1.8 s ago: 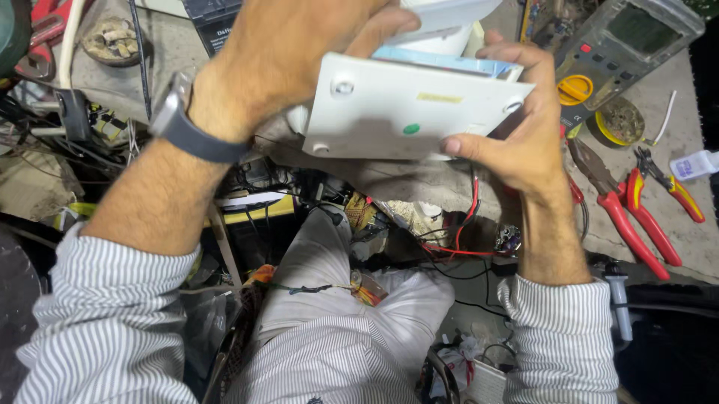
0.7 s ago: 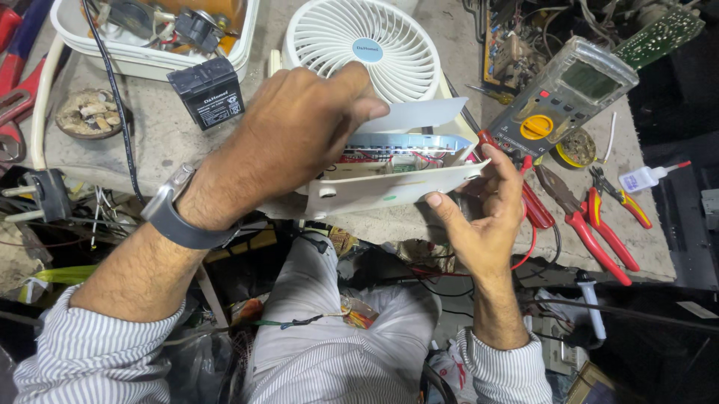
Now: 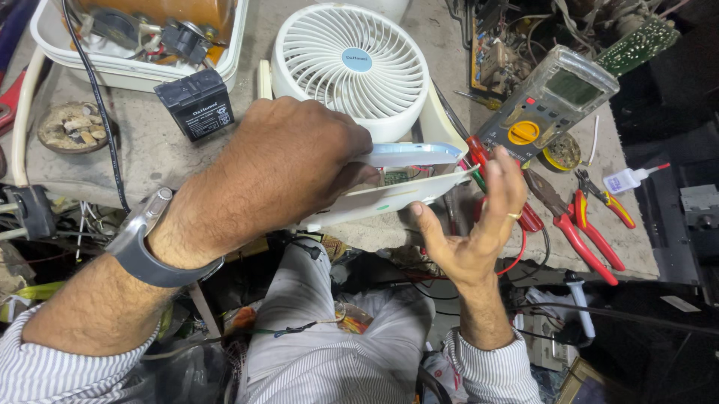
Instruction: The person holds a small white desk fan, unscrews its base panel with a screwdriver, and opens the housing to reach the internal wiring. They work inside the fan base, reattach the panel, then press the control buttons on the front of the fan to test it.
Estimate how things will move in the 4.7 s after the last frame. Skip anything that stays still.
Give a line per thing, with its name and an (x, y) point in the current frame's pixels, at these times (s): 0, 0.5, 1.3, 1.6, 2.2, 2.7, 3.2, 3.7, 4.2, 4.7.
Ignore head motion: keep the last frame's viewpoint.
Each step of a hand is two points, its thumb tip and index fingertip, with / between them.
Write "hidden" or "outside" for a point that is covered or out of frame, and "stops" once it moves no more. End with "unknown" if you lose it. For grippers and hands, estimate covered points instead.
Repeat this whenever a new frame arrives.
white base panel with green sticker: (384, 200) (379, 193) (380, 193) (383, 191) (380, 192) (378, 200) (380, 198) (384, 192) (395, 189) (378, 183)
translucent plastic light cover: (393, 153) (385, 143) (386, 146) (384, 149) (379, 153) (380, 150) (382, 152) (377, 155) (395, 151) (384, 151)
left hand: (372, 174)/(345, 165) (345, 150)/(346, 142) (348, 149)/(359, 137) (344, 138)/(349, 134) (326, 154)/(330, 149) (325, 159)/(334, 148) (325, 162)/(334, 151) (300, 183)/(316, 144) (315, 223)/(266, 172) (296, 202)/(282, 190)
right hand: (414, 203)/(486, 162) (402, 189)/(448, 143) (399, 192)/(456, 142) (401, 191)/(457, 142) (401, 190)/(447, 151) (406, 201)/(463, 172) (419, 196)/(466, 154) (414, 189)/(460, 150) (418, 208)/(464, 175) (430, 194)/(460, 173)

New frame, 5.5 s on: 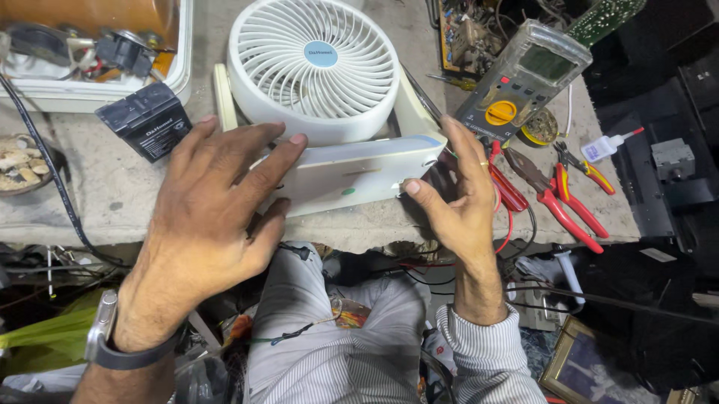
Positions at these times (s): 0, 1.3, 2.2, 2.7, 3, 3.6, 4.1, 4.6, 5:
small white desk fan: (326, 110) (327, 91) (355, 91) (346, 37) (354, 65) (335, 81) (330, 91) (332, 96) (337, 109)
white base panel with green sticker: (348, 183) (350, 145) (366, 133) (360, 68) (363, 84) (356, 115) (354, 127) stops
translucent plastic light cover: (354, 150) (345, 111) hidden hidden hidden hidden hidden hidden hidden
green-handled screwdriver: hidden hidden (469, 178) (469, 178) (469, 178) (469, 178) (480, 160) (493, 139) (389, 293)
left hand: (279, 211)/(295, 142) (307, 174)/(297, 126) (328, 155)/(349, 90) (329, 95)/(328, 17) (320, 107)/(324, 26) (322, 136)/(321, 72) (314, 148)/(319, 89) (313, 157)/(312, 95) (312, 157)/(317, 99)
right hand: (410, 184)/(447, 126) (398, 151)/(429, 91) (236, 187)/(237, 181) (226, 175)/(235, 175) (311, 175)/(330, 172) (475, 177)/(478, 167) (456, 149)/(461, 138) (519, 108)/(516, 89) (381, 295)/(394, 281)

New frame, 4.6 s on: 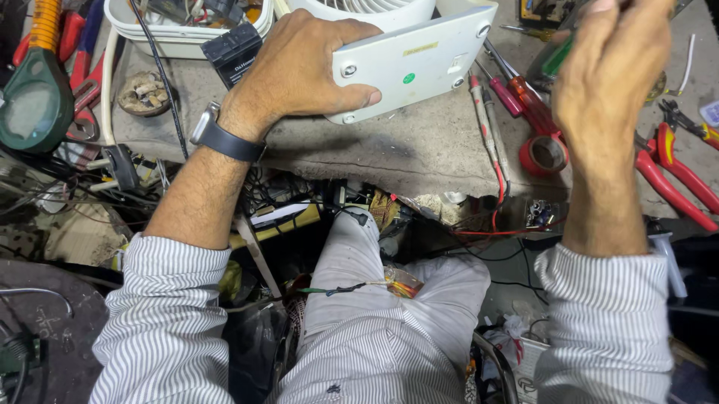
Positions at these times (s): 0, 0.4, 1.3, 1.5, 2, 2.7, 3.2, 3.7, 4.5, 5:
small white desk fan: (393, 34) (398, 50) (401, 61) (404, 61) (394, 45) (374, 29) (380, 44) (381, 51) stops
translucent plastic light cover: hidden hidden hidden hidden (390, 41) (391, 40) (382, 49) (382, 53) (367, 52) (370, 56)
green-handled screwdriver: (558, 56) (432, 225) (418, 210) (426, 211) (428, 201) (416, 204) (422, 197) (419, 187) (419, 184) (417, 181)
left hand: (371, 96)/(374, 35) (371, 98)/(379, 40) (367, 102)/(375, 47) (370, 101)/(380, 47) (382, 98)/(384, 38) (384, 99)/(388, 40) (382, 98)/(387, 34) (381, 101)/(389, 32) (376, 93)/(387, 49) (378, 95)/(384, 47)
right hand: (601, 32)/(599, 12) (427, 240)/(441, 225) (413, 235)/(417, 211) (420, 236)/(423, 214) (425, 224)/(443, 221) (419, 231)/(423, 216) (430, 216)/(425, 209) (433, 229)/(436, 208) (427, 229)/(431, 205) (433, 219)/(429, 201)

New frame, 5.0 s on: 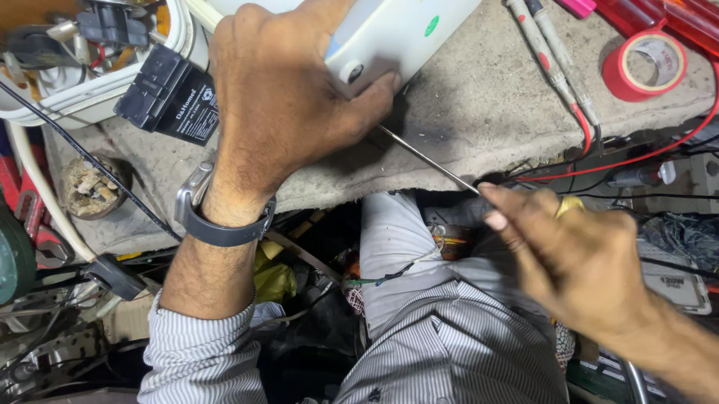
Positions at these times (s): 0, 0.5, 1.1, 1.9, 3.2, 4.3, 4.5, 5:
small white desk fan: (371, 17) (372, 17) (372, 18) (371, 19) (375, 37) (362, 75) (366, 64) (378, 15)
white base panel with green sticker: (420, 25) (419, 23) (418, 25) (420, 26) (406, 39) (378, 74) (387, 63) (422, 26)
translucent plastic light cover: (353, 25) (355, 25) (353, 25) (351, 24) (344, 36) hidden hidden (347, 17)
green-handled screwdriver: (485, 198) (496, 210) (491, 200) (499, 208) (478, 201) (481, 207) (472, 192) (492, 209)
left hand: (383, 77)/(371, 4) (380, 82)/(365, 11) (379, 82)/(374, 3) (382, 80)/(372, 5) (381, 89)/(355, 39) (364, 87)/(346, 64) (368, 89)/(347, 74) (383, 82)/(372, 14)
right hand: (509, 221)/(494, 195) (493, 215)/(477, 192) (501, 228)/(496, 197) (511, 233)/(515, 194) (497, 222)/(482, 199) (500, 217)/(480, 199) (508, 230)/(484, 195) (501, 227)/(496, 187)

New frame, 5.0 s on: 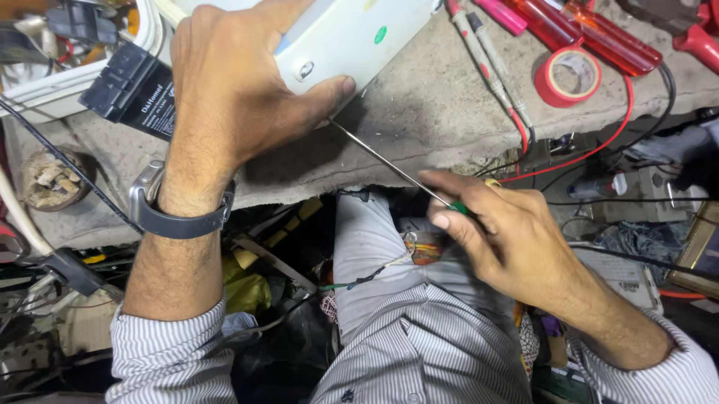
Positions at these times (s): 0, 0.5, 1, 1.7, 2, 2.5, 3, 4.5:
small white desk fan: (331, 22) (330, 7) outside outside outside outside outside outside
white base panel with green sticker: (371, 34) (374, 34) (367, 33) (381, 52) (393, 53) outside (402, 43) (382, 46)
translucent plastic light cover: (303, 22) (309, 12) outside hidden hidden hidden hidden hidden
green-handled screwdriver: (444, 202) (387, 137) (392, 126) outside (485, 0) (536, 33) (621, 75) (596, 124)
left hand: (338, 82)/(325, 21) (335, 80)/outside (309, 95)/outside outside outside (498, 14)/outside outside outside
right hand: (452, 219)/(446, 182) (395, 126)/(397, 109) (400, 101)/(411, 96) outside outside (488, 28)/(466, 31) (576, 80)/outside (577, 150)/(620, 115)

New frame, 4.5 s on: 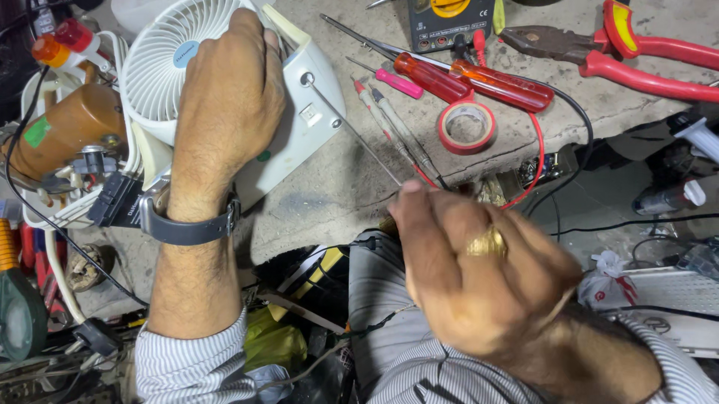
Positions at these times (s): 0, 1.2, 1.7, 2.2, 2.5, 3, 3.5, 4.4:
small white desk fan: (225, 95) (185, 104) (166, 115) (184, 103) (174, 99) (184, 102) (187, 101) (187, 125)
white base panel with green sticker: (286, 137) (261, 144) (223, 170) (241, 169) (226, 165) (232, 168) stops
translucent plastic light cover: hidden (188, 156) (195, 147) (211, 149) (194, 150) stops
green-handled screwdriver: (402, 187) (413, 138) (444, 130) (438, 138) (431, 152) (442, 160) (406, 166) (429, 165)
left hand: (273, 39)/(264, 46) (271, 70)/(269, 55) (245, 55)/(223, 26) (270, 56)/(253, 24) (258, 54)/(248, 34) (275, 51)/(263, 38) (276, 57)/(257, 26) (292, 91)/(283, 82)
right hand: (400, 209)/(413, 179) (460, 204)/(435, 150) (480, 185)/(459, 140) (468, 195)/(457, 152) (429, 164)/(426, 140) (440, 166)/(436, 142) (408, 185)/(399, 150) (427, 183)/(415, 140)

